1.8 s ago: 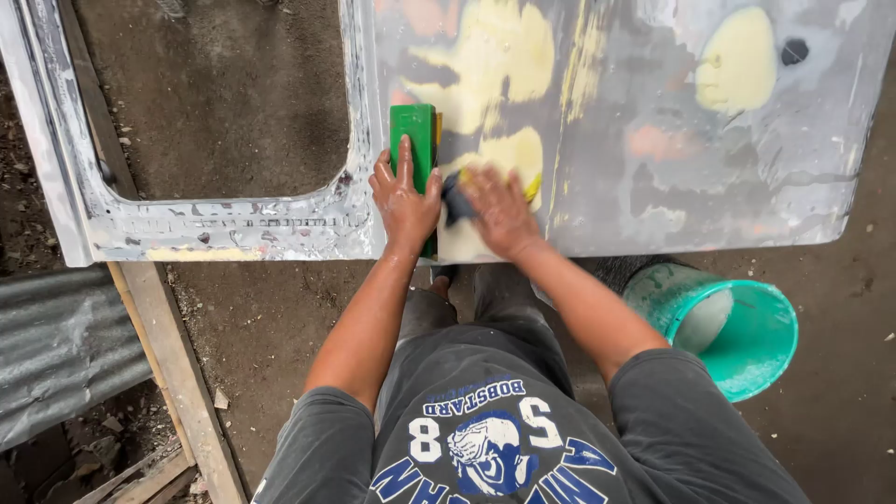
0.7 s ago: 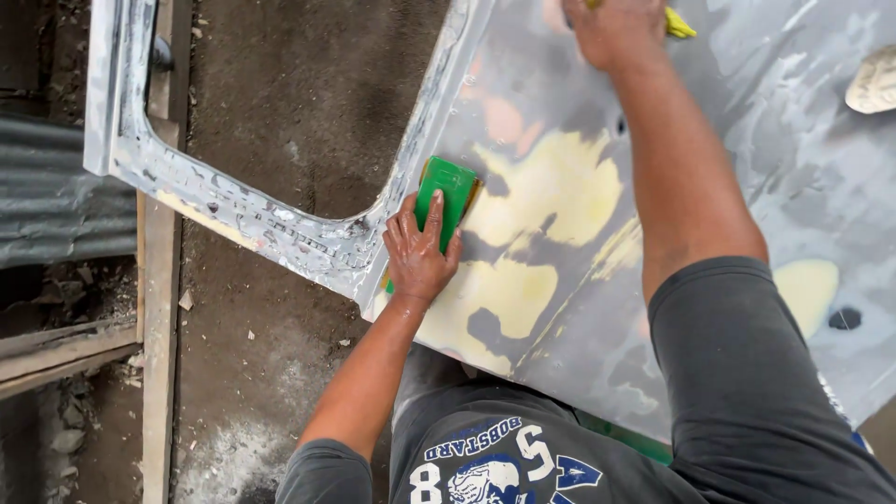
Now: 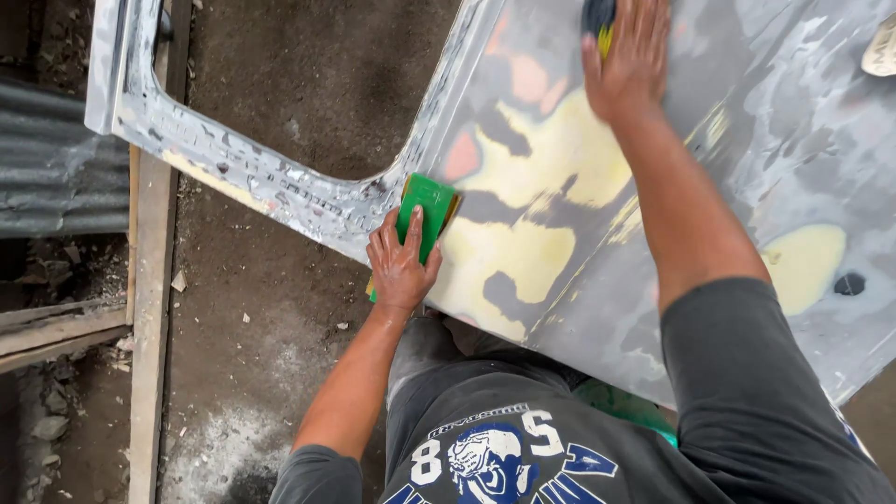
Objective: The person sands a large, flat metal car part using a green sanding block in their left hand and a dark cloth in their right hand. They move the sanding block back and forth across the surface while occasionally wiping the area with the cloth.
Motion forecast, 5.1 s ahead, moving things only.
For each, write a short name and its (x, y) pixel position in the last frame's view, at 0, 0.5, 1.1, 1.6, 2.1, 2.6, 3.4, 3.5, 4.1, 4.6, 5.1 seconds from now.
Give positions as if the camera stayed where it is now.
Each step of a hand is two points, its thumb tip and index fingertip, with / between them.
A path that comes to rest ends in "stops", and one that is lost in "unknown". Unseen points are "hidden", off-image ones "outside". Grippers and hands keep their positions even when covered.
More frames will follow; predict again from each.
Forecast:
green sanding block: (413, 238) (341, 252) (344, 300) (365, 294) (389, 284) (434, 253) stops
dark grey and yellow cloth: (610, 28) (422, 210) (513, 294) (496, 296) (659, 336) (646, 338) stops
left hand: (436, 246)/(419, 207) (364, 250)/(323, 219) (365, 302)/(338, 267) (384, 297)/(361, 260) (409, 286)/(386, 249) (456, 261)/(445, 222) stops
right hand: (578, 48)/outside (401, 238)/(395, 198) (484, 282)/(523, 266) (479, 295)/(498, 266) (614, 298)/(663, 284) (494, 330)/(501, 281) (496, 306)/(531, 249) (489, 317)/(523, 261) (460, 375)/(476, 326) (496, 308)/(503, 255) (539, 252)/(549, 192)

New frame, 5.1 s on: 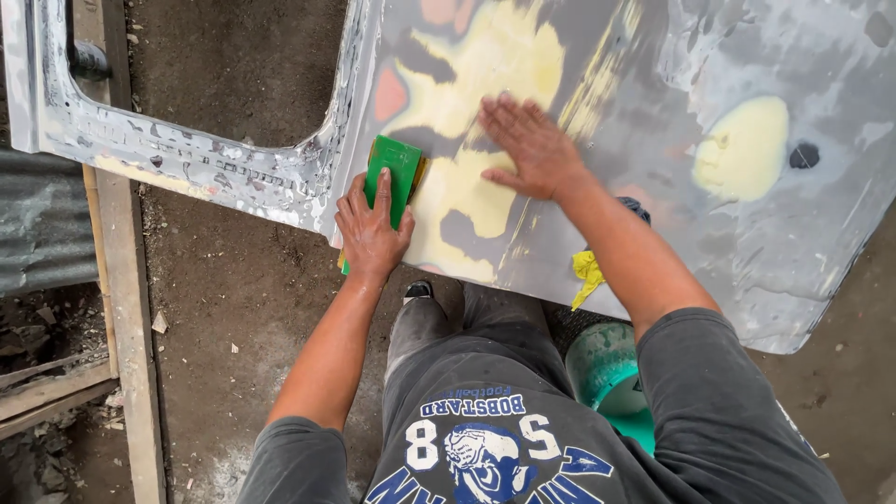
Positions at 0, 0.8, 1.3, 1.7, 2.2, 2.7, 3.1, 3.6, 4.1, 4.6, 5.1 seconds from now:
green sanding block: (381, 204) (383, 205) (338, 179) (319, 192) (313, 198) (316, 201) (319, 204) (326, 205) (366, 217) (425, 189) (414, 212)
dark grey and yellow cloth: (608, 248) (608, 248) (608, 248) (608, 248) (608, 248) (608, 248) (608, 248) (608, 248) (608, 248) (608, 236) (519, 210)
left hand: (406, 212)/(385, 169) (408, 214)/(388, 171) (366, 184)/(327, 139) (347, 197)/(306, 152) (343, 203)/(304, 157) (342, 207)/(306, 161) (346, 209)/(310, 164) (352, 210)/(318, 165) (391, 229)/(370, 183) (451, 192)/(436, 149) (440, 219)/(426, 176)
right hand: (482, 176)/(480, 113) (488, 71)/outside (452, 126)/(488, 51) (413, 167)/(447, 94) (366, 236)/(381, 164) (358, 287)/(353, 229) (401, 224)/(408, 163) (375, 290)/(385, 223) (416, 239)/(430, 181) (576, 214)/(625, 189) (487, 199)/(508, 164)

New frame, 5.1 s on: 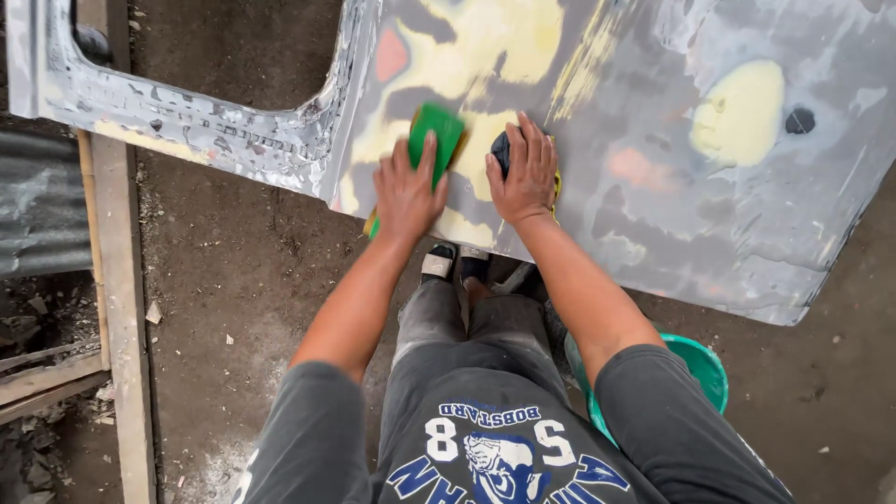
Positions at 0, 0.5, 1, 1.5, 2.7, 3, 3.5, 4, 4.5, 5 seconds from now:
green sanding block: (417, 171) (407, 187) (404, 189) (403, 211) (398, 214) (412, 179) (416, 172) (412, 179) (410, 175) (411, 169)
left hand: (443, 179)/(430, 133) (434, 196)/(419, 150) (431, 197)/(417, 151) (428, 220)/(416, 173) (425, 226)/(414, 176) (439, 188)/(427, 141) (439, 187)/(426, 139) (438, 195)/(427, 145) (434, 190)/(421, 139) (436, 185)/(423, 135)
right hand: (490, 159)/(511, 122) (499, 151)/(516, 121) (503, 146)/(518, 117) (502, 145)/(513, 117) (477, 149)/(484, 116) stops

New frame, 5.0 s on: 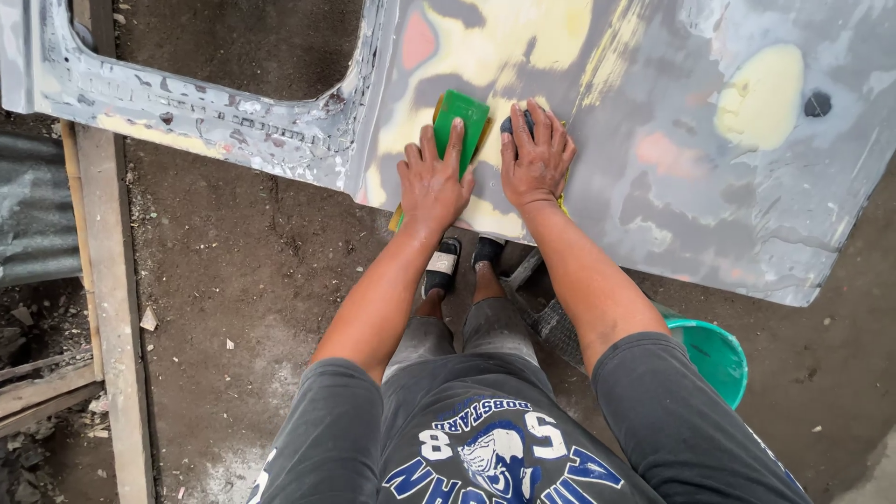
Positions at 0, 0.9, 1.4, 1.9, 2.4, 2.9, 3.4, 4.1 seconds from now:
green sanding block: (441, 161) (436, 160) (442, 150) (438, 169) (427, 207) (424, 211) (427, 208) (429, 184)
left hand: (466, 177)/(455, 125) (464, 169)/(452, 118) (468, 160)/(457, 107) (463, 179)/(453, 128) (449, 218)/(441, 168) (449, 222)/(440, 172) (449, 219)/(441, 167) (454, 195)/(443, 143)

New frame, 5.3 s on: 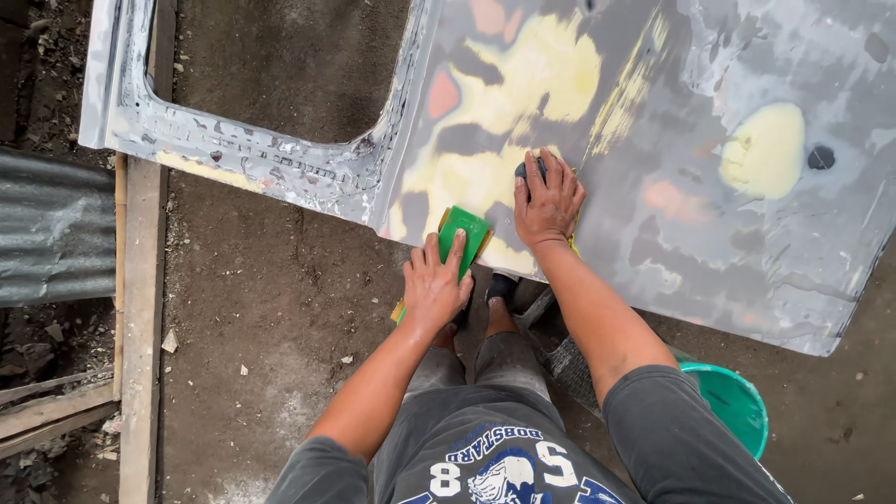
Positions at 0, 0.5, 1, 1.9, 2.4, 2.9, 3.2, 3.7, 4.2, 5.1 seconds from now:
green sanding block: (441, 267) (439, 267) (435, 258) (431, 258) (431, 257) (431, 260) (451, 212) stops
left hand: (466, 273)/(461, 226) (466, 274)/(461, 225) (461, 269)/(453, 221) (455, 264)/(448, 217) (456, 265)/(450, 217) (457, 267)/(450, 219) (474, 222)/(466, 173) (485, 224)/(480, 176) (478, 229)/(474, 181) (478, 226)/(472, 177)

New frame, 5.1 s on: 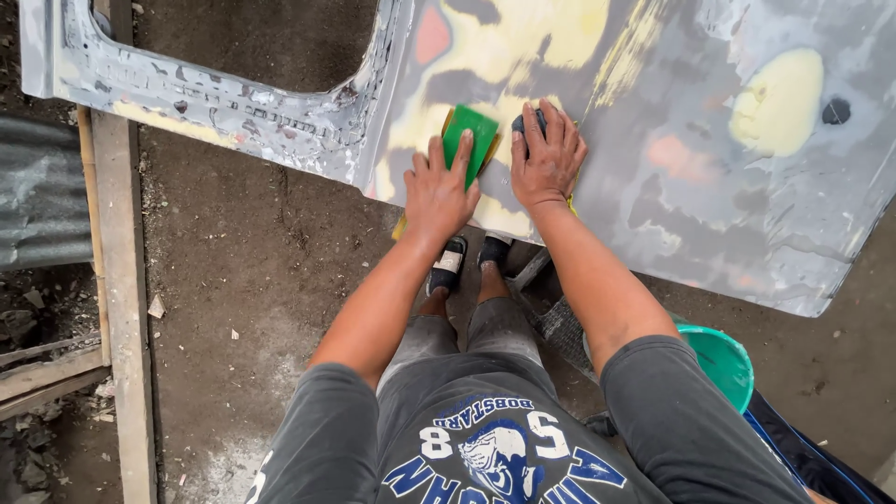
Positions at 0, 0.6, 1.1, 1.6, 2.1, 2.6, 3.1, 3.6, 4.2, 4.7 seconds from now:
green sanding block: (447, 174) (427, 211) (420, 212) (421, 222) (429, 216) (426, 198) (422, 179) (427, 169) (394, 169) (353, 146)
dark grey and yellow cloth: (542, 147) (542, 147) (542, 146) (540, 147) (541, 147) (541, 146) (539, 147) (539, 144) (575, 118) (575, 118)
left hand: (471, 185)/(464, 131) (454, 223)/(446, 169) (448, 220)/(436, 167) (451, 228)/(441, 178) (455, 231)/(448, 179) (453, 206)/(441, 155) (450, 184)/(438, 132) (453, 174)/(440, 125) (416, 165)/(388, 112) (367, 134)/(344, 88)
right hand: (515, 137)/(526, 106) (514, 138)/(523, 107) (515, 137)/(524, 106) (516, 138)/(524, 107) (515, 137)/(524, 107) (515, 135)/(524, 103) (514, 139)/(523, 107) (512, 142)/(526, 106) (488, 141)/(514, 86) (403, 150)/(463, 102)

